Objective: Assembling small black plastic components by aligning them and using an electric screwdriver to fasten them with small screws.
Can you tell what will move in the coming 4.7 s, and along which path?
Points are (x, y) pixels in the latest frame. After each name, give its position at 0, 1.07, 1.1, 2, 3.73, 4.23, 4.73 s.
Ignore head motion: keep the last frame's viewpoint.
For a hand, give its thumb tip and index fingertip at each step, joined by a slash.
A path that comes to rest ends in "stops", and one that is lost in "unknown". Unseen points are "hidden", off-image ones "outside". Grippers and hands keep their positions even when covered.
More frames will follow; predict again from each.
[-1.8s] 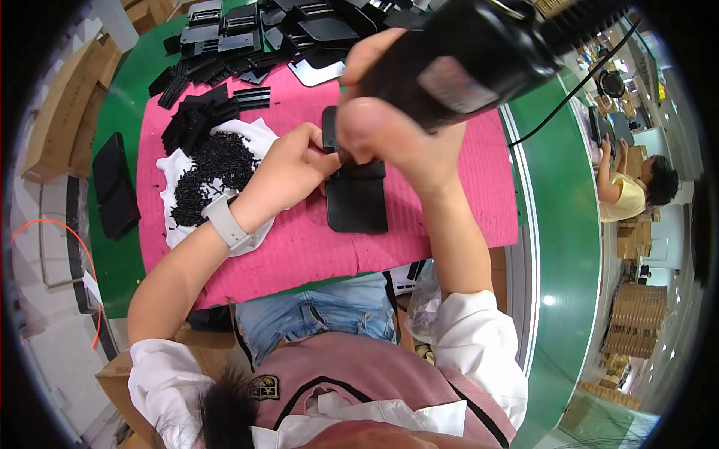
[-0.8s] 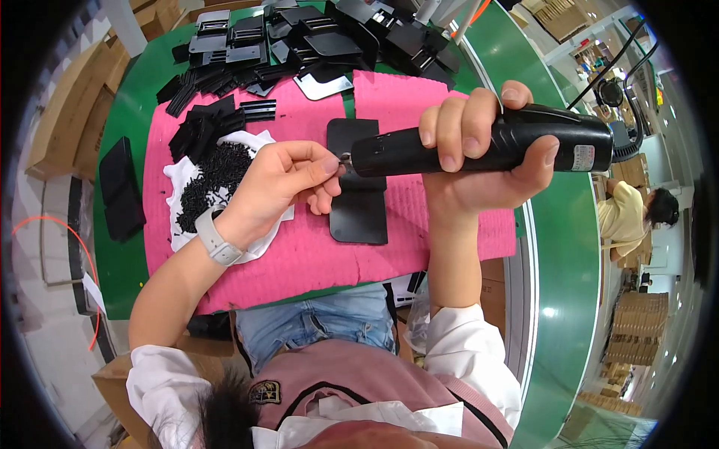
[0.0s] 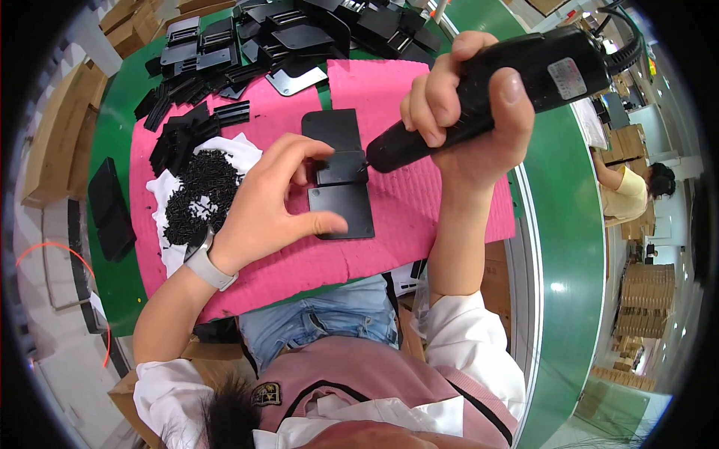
black electric screwdriver: (489, 95) (442, 74) (440, 76) (463, 112) (445, 106) stops
black plastic folding stand: (338, 174) (338, 175) (337, 176) (359, 167) (137, 428) hidden hidden
black plastic folding stand: hidden hidden hidden hidden (262, 47) (277, 34) (282, 37)
left hand: (339, 218)/(325, 154) (317, 188)/(318, 150) (317, 189)/(318, 150) (348, 223)/(325, 177) (133, 437)/(128, 433) (105, 382)/(104, 375) (107, 142)/(117, 130)
right hand: (528, 78)/(459, 38) (368, 81)/(378, 93) (366, 81)/(377, 93) (449, 84)/(453, 81) (318, 194)/(314, 194) (298, 45)/(301, 25) (301, 39)/(316, 39)

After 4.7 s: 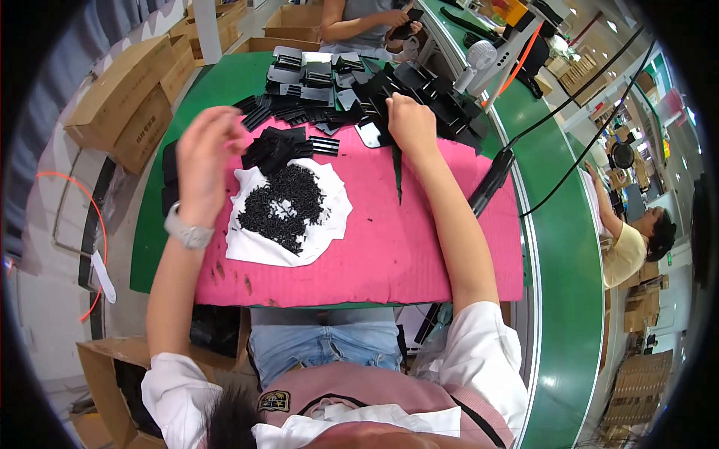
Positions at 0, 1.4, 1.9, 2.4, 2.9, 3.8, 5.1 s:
black electric screwdriver: (491, 182) (491, 182) (491, 182) (491, 182) (491, 182) (478, 154) (462, 206)
black plastic folding stand: (379, 99) (294, 131) (297, 138) (391, 202) stops
small black cover plate: hidden (301, 122) (309, 130) (393, 196) (393, 202) (398, 197) (398, 197)
left hand: (227, 115)/(236, 110) (284, 133)/(291, 122) (286, 133)/(293, 122) (303, 198)/(305, 175) (295, 187)/(290, 182) (348, 181)/(338, 207) (346, 199)/(350, 215)
right hand: (388, 105)/(399, 108) (317, 121)/(322, 111) (302, 131)/(320, 95) (405, 186)/(409, 186) (413, 196)/(420, 192) (501, 148)/(464, 105) (527, 260)/(500, 168)

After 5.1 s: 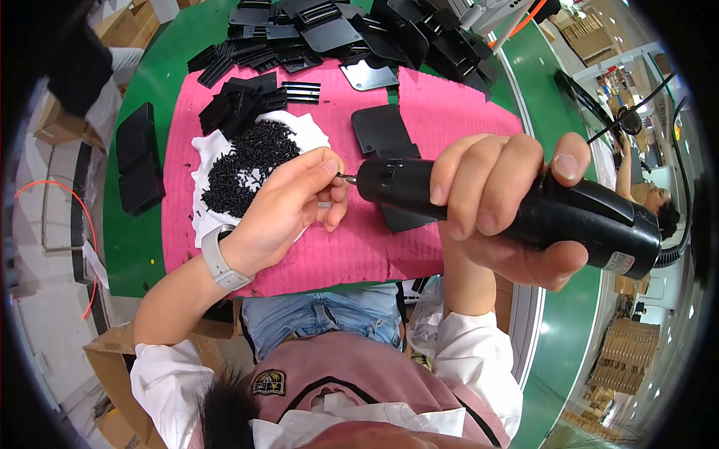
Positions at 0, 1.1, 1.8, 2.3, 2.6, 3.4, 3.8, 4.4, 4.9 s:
black electric screwdriver: (506, 204) (551, 121) (488, 84) (540, 111) (551, 153) (549, 145) (549, 122) (540, 117) (525, 108)
black plastic folding stand: (391, 157) (401, 172) (394, 175) (394, 172) (401, 167) stops
small black cover plate: (399, 153) (405, 167) (399, 168) (403, 168) (404, 166) (409, 162) stops
small black screw: hidden hidden hidden hidden (379, 179) (424, 166) (450, 159) (446, 160) hidden
left hand: (332, 163)/(338, 183) (381, 179)/(383, 190) (374, 193)/(376, 196) (376, 194)/(375, 191) (374, 183)/(379, 178) (384, 210)/(388, 163) (378, 212)/(386, 167) stops
right hand: (580, 298)/(575, 166) (513, 117)/(481, 60) (409, 89)/(421, 84) (455, 114)/(459, 79) (616, 176)/(577, 99) (605, 144)/(572, 92) (552, 99)/(528, 70) (507, 87)/(502, 74) (488, 84)/(483, 83)

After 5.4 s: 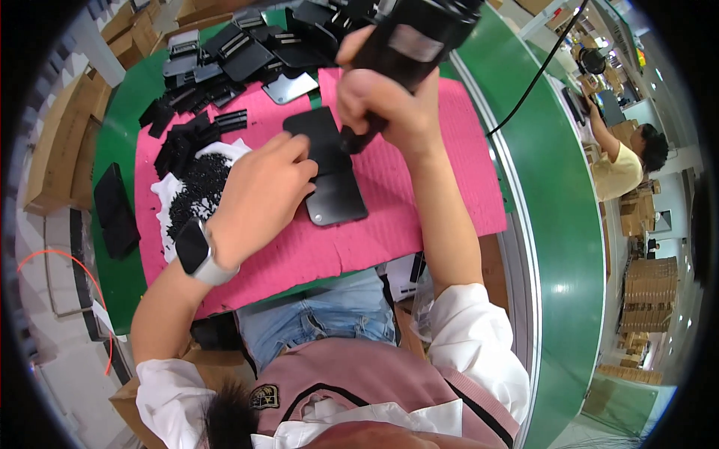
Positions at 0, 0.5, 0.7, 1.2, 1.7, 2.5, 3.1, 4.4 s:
black electric screwdriver: (399, 62) (436, 120) (448, 125) stops
black plastic folding stand: (327, 166) (318, 179) (330, 146) (79, 246) hidden hidden hidden hidden
black plastic folding stand: hidden (229, 54) (229, 54) (229, 54) (229, 54) (157, 144) (154, 159) (192, 178)
left hand: (302, 193)/(316, 158) (299, 195)/(319, 176) (331, 185)/(318, 151) (54, 245)/(60, 232) (130, 425)/(135, 423) (120, 176)/(145, 153) (125, 153)/(135, 138) (161, 155)/(185, 143)
right hand: (346, 74)/(342, 60) (434, 114)/(452, 87) (363, 170)/(344, 119) (321, 176)/(302, 156) (277, 101)/(263, 84) (211, 156)/(174, 131) (257, 124)/(243, 95) (215, 179)/(205, 156)

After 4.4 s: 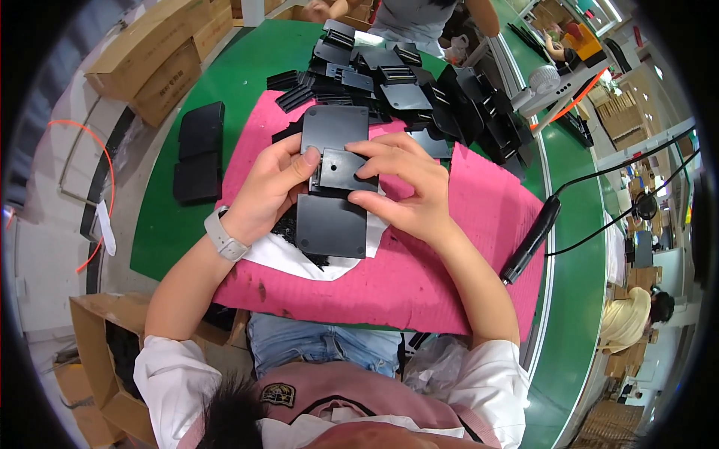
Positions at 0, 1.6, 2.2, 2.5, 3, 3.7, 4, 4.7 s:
black electric screwdriver: (530, 240) (530, 238) (565, 266) (543, 257) (531, 245) (556, 228) (557, 229) (545, 206)
black plastic folding stand: (334, 182) (432, 244) stops
small black cover plate: (348, 171) (439, 239) (439, 239) (437, 239) (433, 237) stops
small black screw: hidden hidden (424, 254) (417, 253) (404, 242) hidden hidden hidden
left hand: (319, 142)/(334, 141) (320, 181)/(317, 177) (410, 247)/(414, 242) (410, 253)/(416, 249) (400, 246)/(401, 230) (426, 221)/(415, 216) (428, 222)/(415, 216) (423, 226)/(415, 219)
right hand: (356, 196)/(364, 173) (522, 229)/(547, 233) (622, 278)/(607, 196) (610, 266)/(592, 220) (600, 242)/(582, 204) (560, 220)/(536, 181) (555, 227)/(534, 184) (499, 203)/(494, 182)

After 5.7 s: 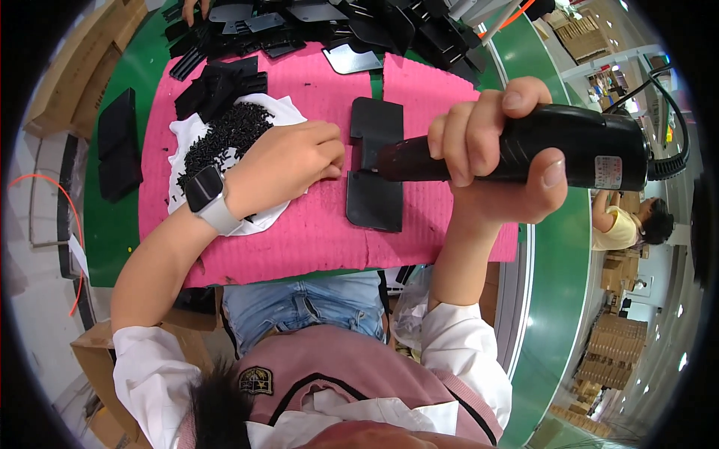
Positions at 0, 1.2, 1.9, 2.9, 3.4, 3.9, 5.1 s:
black electric screwdriver: (517, 146) (534, 125) (521, 106) (493, 134) stops
black plastic folding stand: (374, 164) (378, 165) (374, 166) (371, 174) (373, 140) (81, 368) hidden
black plastic folding stand: hidden hidden hidden (307, 6) (307, 6) (307, 6) (202, 109)
small black screw: (340, 177) (430, 160) hidden hidden hidden hidden hidden
left hand: (328, 167)/(330, 158) (355, 203)/(373, 156) (350, 200)/(369, 161) (352, 176)/(361, 153) (345, 110)/(330, 124) (76, 372)/(71, 360) (157, 96)/(171, 74)
right hand: (558, 167)/(517, 91) (557, 114)/(515, 76) (487, 97)/(471, 82) (391, 196)/(389, 149) (470, 131)/(439, 133) (322, 157)/(318, 146) (257, 67)/(245, 23)

